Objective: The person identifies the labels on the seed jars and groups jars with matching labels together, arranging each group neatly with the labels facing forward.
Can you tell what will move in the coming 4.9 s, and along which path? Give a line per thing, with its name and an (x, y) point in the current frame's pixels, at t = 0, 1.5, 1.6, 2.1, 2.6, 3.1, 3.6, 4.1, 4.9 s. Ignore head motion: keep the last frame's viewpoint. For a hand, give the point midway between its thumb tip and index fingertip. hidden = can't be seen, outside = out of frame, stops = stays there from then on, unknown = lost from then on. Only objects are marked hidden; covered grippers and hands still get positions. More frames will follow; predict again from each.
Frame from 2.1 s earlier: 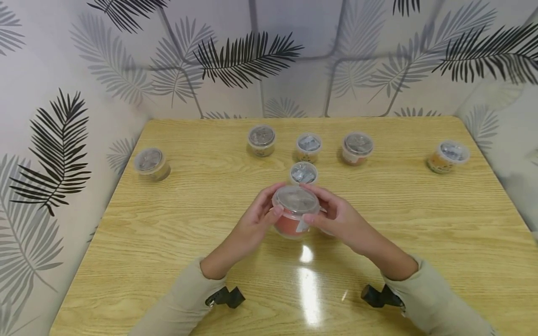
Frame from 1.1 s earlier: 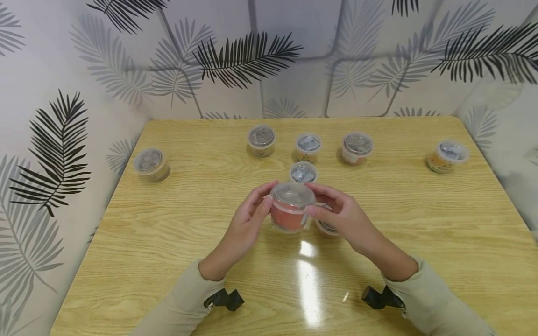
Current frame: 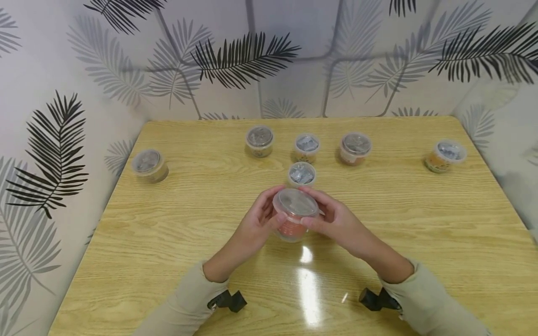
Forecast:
right hand: (299, 200) (302, 202) (302, 202) (302, 202) (307, 201) (306, 204) (304, 204) (310, 200) (310, 199)

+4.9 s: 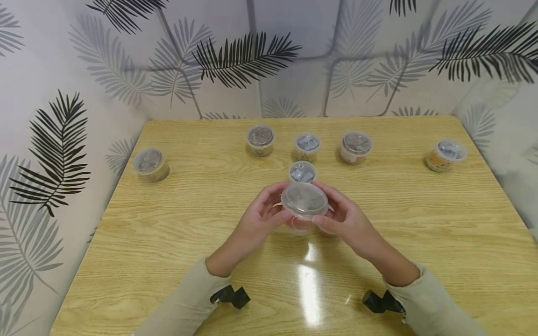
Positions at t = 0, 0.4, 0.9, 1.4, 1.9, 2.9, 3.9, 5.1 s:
seed jar with red-orange label: (303, 206) (315, 193) (339, 171) (350, 169) (353, 174) stops
left hand: (289, 195) (300, 185) (324, 165) (338, 161) (341, 165) (341, 164) (322, 199) (316, 201)
right hand: (310, 197) (323, 185) (345, 167) (354, 164) (354, 170) (354, 169) (344, 199) (331, 204)

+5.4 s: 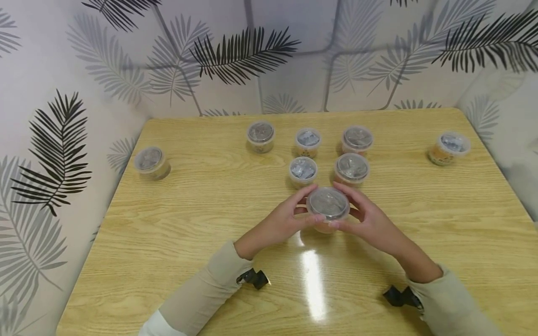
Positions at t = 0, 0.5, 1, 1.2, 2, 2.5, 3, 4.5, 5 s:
seed jar with red-orange label: (327, 208) (323, 208) (319, 208) (319, 210) (320, 212) (318, 211) (318, 216) (316, 216) (316, 222)
left hand: (317, 198) (310, 195) (309, 194) (310, 196) (312, 198) (305, 198) (310, 203) (307, 202) (311, 205)
right hand: (329, 200) (330, 197) (329, 198) (327, 199) (327, 200) (330, 200) (325, 204) (326, 203) (321, 208)

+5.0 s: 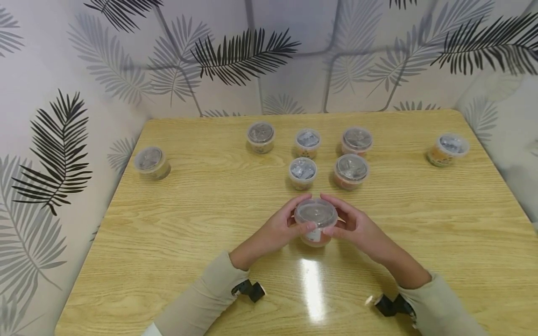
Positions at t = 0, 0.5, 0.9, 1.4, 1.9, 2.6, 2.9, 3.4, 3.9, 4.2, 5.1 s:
seed jar with red-orange label: (316, 222) (317, 215) (317, 215) (316, 219) (319, 216) (319, 215) (322, 211) (349, 204) (354, 252) (354, 252) (352, 243)
left hand: (311, 205) (306, 201) (308, 201) (312, 203) (310, 203) (307, 199) (311, 198) (337, 194) (353, 199) (350, 202) (345, 227)
right hand: (321, 209) (329, 203) (328, 202) (322, 206) (330, 202) (332, 202) (333, 199) (354, 195) (352, 205) (355, 217) (354, 227)

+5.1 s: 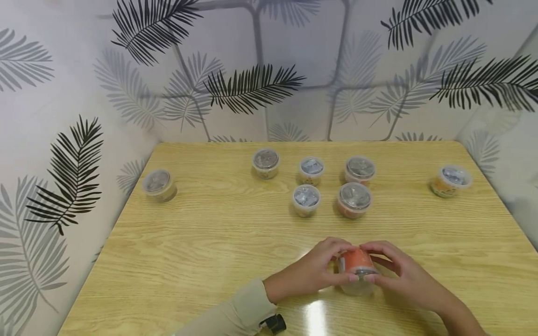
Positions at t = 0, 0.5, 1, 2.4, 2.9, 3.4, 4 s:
seed jar with red-orange label: (357, 271) (366, 259) (396, 222) (389, 200) stops
small seed jar with yellow picture label: (306, 200) (306, 200) (306, 200) (307, 199) (307, 206) (317, 215) (322, 220)
left hand: (350, 254) (345, 238) (321, 212) (309, 193) (309, 195) (316, 201) (319, 202)
right hand: (359, 254) (367, 236) (397, 207) (388, 184) (392, 177) (345, 198) (328, 207)

